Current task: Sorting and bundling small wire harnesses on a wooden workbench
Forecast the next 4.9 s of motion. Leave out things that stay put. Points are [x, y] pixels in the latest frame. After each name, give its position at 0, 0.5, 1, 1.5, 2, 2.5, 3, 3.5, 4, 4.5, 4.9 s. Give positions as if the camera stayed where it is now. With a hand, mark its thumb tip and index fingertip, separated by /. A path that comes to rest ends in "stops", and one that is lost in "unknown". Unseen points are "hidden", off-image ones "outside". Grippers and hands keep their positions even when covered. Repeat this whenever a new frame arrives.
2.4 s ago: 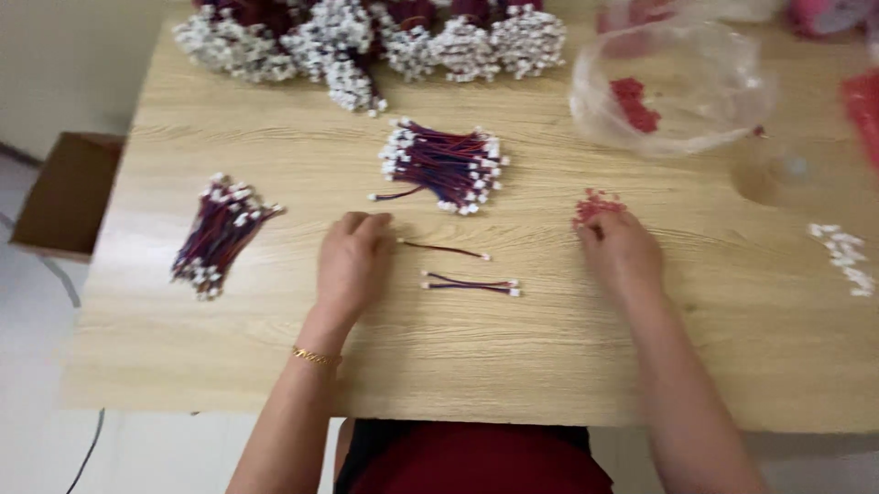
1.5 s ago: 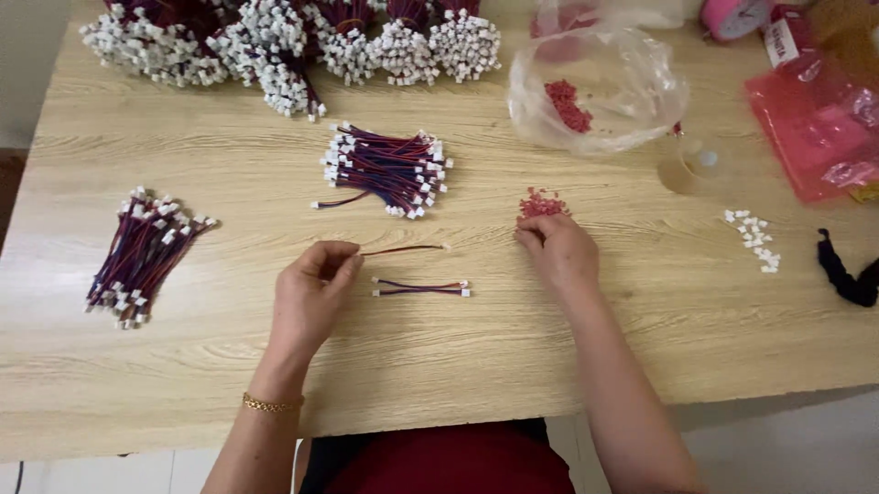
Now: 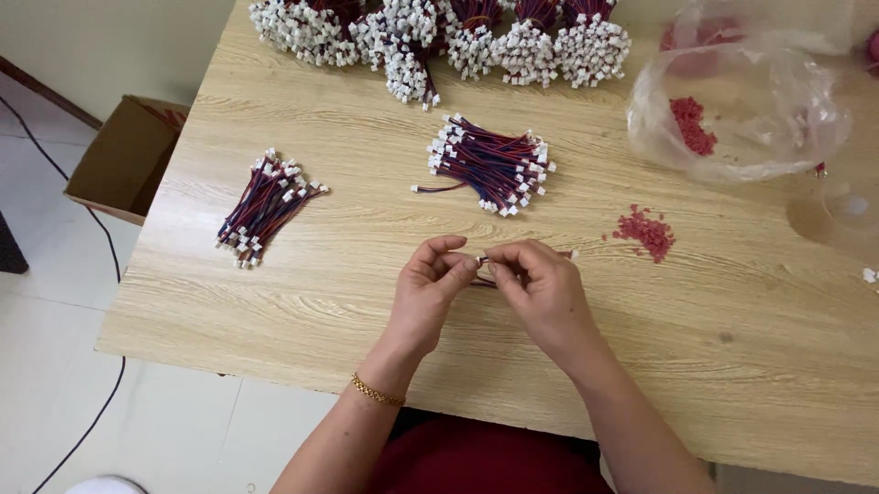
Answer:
red-blue wire harness with white connectors: [526, 257] [518, 265] [510, 273] [511, 275] [485, 295] [500, 300] stops
red-blue wire harness with white connectors: hidden hidden hidden hidden hidden hidden hidden [478, 214] [525, 242] [493, 259] [498, 263]
left hand: [473, 262]/[461, 241] [479, 269]/[472, 247] [474, 268]/[467, 243] [485, 272]/[483, 251] [444, 150]/[448, 134] [472, 150]/[478, 148] [467, 167]/[473, 159] [457, 225]/[457, 219] [466, 246]/[471, 239] [474, 254]/[471, 235] [480, 259]/[480, 240]
right hand: [491, 268]/[485, 256] [483, 274]/[477, 268] [480, 279]/[481, 263] [490, 279]/[482, 266] [490, 279]/[475, 269] [656, 273]/[652, 257] [608, 242]/[611, 242] [589, 254]/[601, 245] [496, 256]/[489, 249] [487, 258]/[491, 253] [487, 266]/[485, 257]

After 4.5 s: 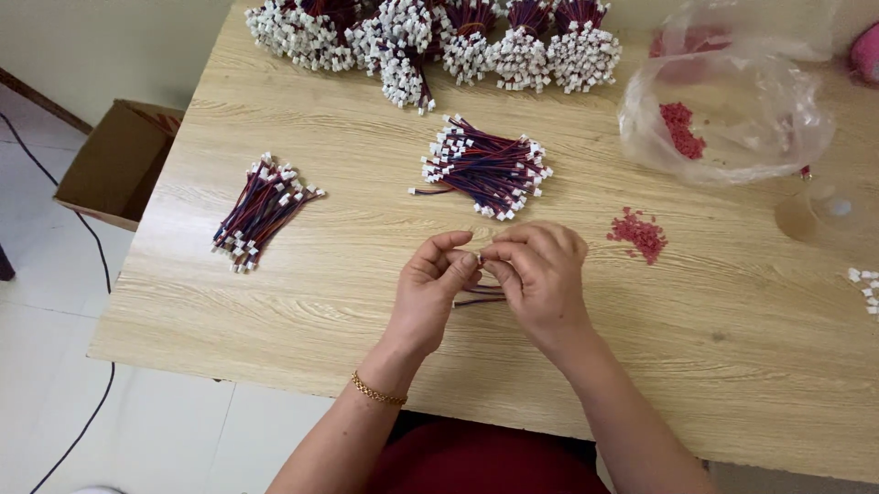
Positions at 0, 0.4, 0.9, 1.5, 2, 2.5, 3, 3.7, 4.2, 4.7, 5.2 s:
red-blue wire harness with white connectors: [488, 261] [493, 265] [511, 267] [494, 276] [489, 276] [489, 276] [489, 276] [489, 276] [489, 276] hidden hidden
red-blue wire harness with white connectors: hidden hidden hidden hidden hidden hidden hidden [509, 221] [492, 248] [498, 258] [515, 268]
left hand: [469, 256]/[467, 237] [475, 260]/[475, 242] [473, 261]/[471, 237] [458, 271]/[459, 266] [448, 253]/[449, 244] [421, 174]/[421, 163] [473, 149]/[464, 147] [471, 220]/[467, 208] [476, 251]/[469, 235] [479, 256]/[474, 240] [483, 262]/[479, 245]
right hand: [483, 259]/[486, 254] [483, 267]/[481, 258] [483, 271]/[478, 257] [613, 250]/[617, 238] [614, 261]/[615, 251] [605, 248]/[616, 250] [630, 261]/[631, 247] [528, 243]/[523, 234] [487, 254]/[483, 243] [487, 258]/[488, 249] [494, 268]/[486, 253]

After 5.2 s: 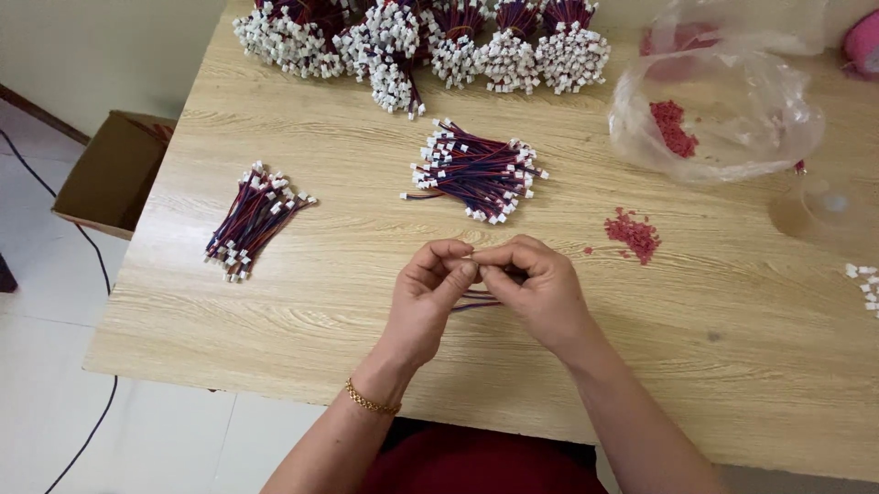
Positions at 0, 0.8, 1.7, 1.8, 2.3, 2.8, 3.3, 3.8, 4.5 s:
red-blue wire harness with white connectors: hidden hidden [441, 204] [444, 205] [458, 212] [472, 233] [483, 263] [482, 268] [485, 278]
left hand: [472, 266]/[468, 248] [453, 164]/[448, 158] [420, 227]/[411, 218] [422, 232]/[415, 223] [426, 242]/[425, 231] [437, 251]/[444, 243] [443, 263]/[448, 252] [456, 268]/[458, 255] [470, 279]/[464, 255]
right hand: [482, 272]/[474, 257] [609, 266]/[603, 253] [604, 250]/[606, 249] [609, 249]/[612, 246] [616, 254]/[617, 255] [523, 284]/[513, 267] [517, 273]/[509, 267] [487, 287]/[486, 267] [477, 280]/[473, 272]

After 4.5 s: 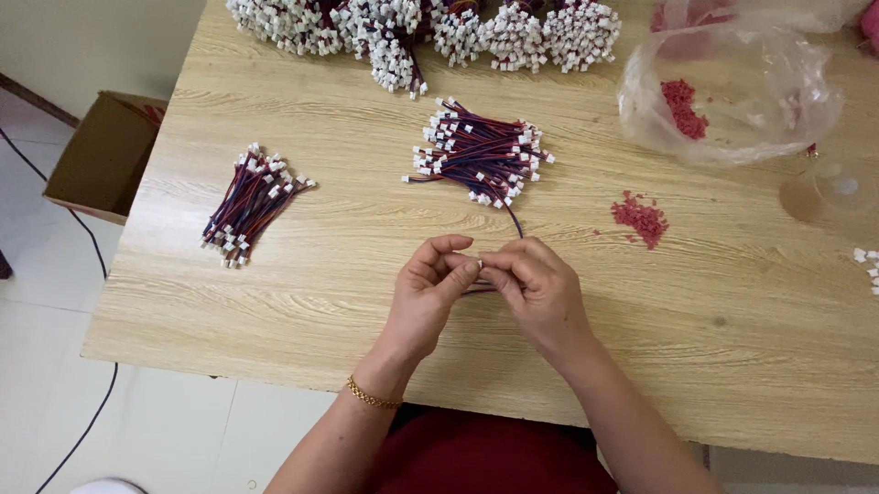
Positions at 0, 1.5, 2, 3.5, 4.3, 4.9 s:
red-blue wire harness with white connectors: [515, 220] [515, 220] [519, 220] [475, 247] [511, 261] [516, 263]
left hand: [476, 265]/[470, 240] [470, 284]/[474, 262] [489, 180]/[492, 178] [457, 249]/[456, 237] [469, 254]/[463, 236] [476, 261]/[470, 240]
right hand: [485, 266]/[480, 258] [476, 289]/[465, 278] [619, 251]/[622, 239] [471, 251]/[469, 244] [479, 260]/[479, 250] [485, 269]/[480, 255]

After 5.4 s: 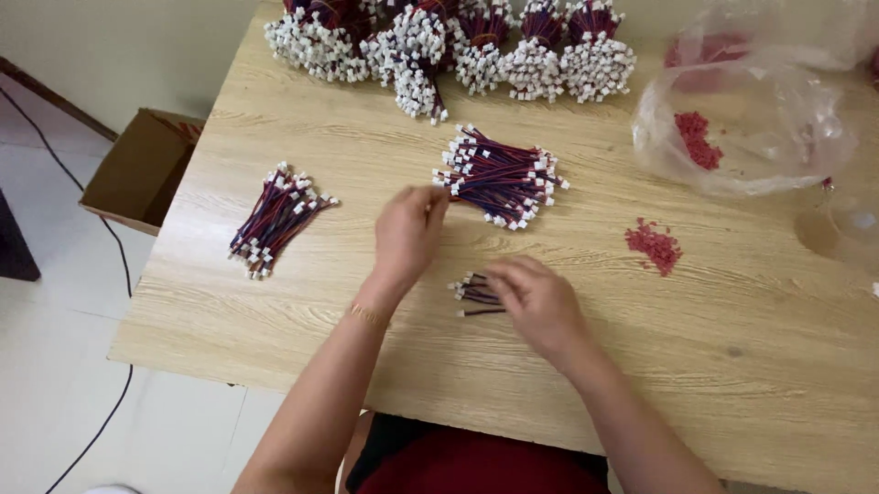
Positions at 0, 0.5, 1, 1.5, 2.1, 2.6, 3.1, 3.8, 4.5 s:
red-blue wire harness with white connectors: hidden [494, 181] [499, 285] [503, 284] [512, 277] [509, 279] [504, 286] [520, 302] [495, 281]
left hand: [447, 202]/[448, 198] [463, 184]/[462, 179] [458, 263]/[456, 255] [466, 268]/[463, 256] [469, 273]/[472, 262] [471, 270]/[475, 262] [481, 281]/[476, 262] [482, 287]/[480, 267] [457, 229]/[458, 223]
right hand: [493, 283]/[483, 271] [670, 285]/[664, 272] [643, 269]/[652, 268] [662, 262]/[661, 262] [616, 279]/[626, 286] [525, 295]/[530, 279] [495, 288]/[495, 281] [492, 295]/[490, 284] [497, 282]/[485, 271]

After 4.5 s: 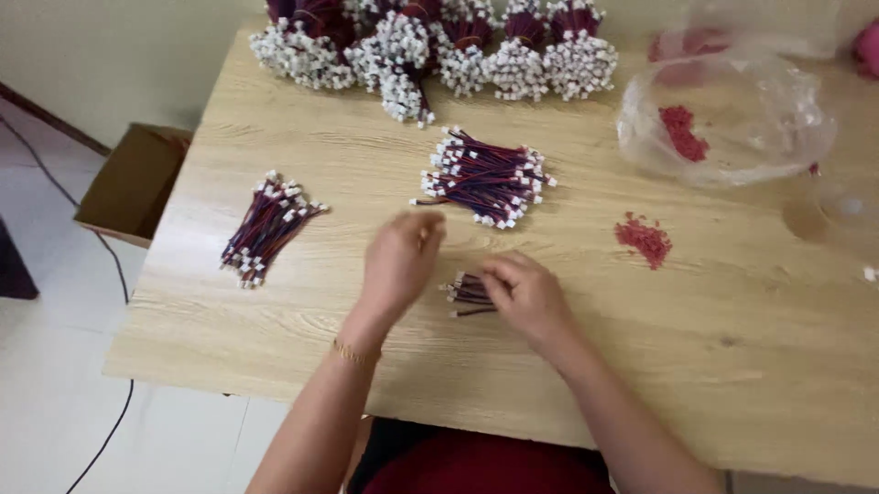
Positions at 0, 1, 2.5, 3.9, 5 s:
red-blue wire harness with white connectors: hidden [460, 214] [509, 279] [512, 282] hidden
left hand: [444, 229]/[445, 223] [435, 230]/[433, 219] [472, 271]/[465, 253] [475, 281]/[469, 258] [447, 201]/[442, 191]
right hand: [485, 281]/[473, 270] [613, 250]/[622, 246] [478, 278]/[477, 268] [488, 290]/[485, 277] [631, 263]/[622, 246]

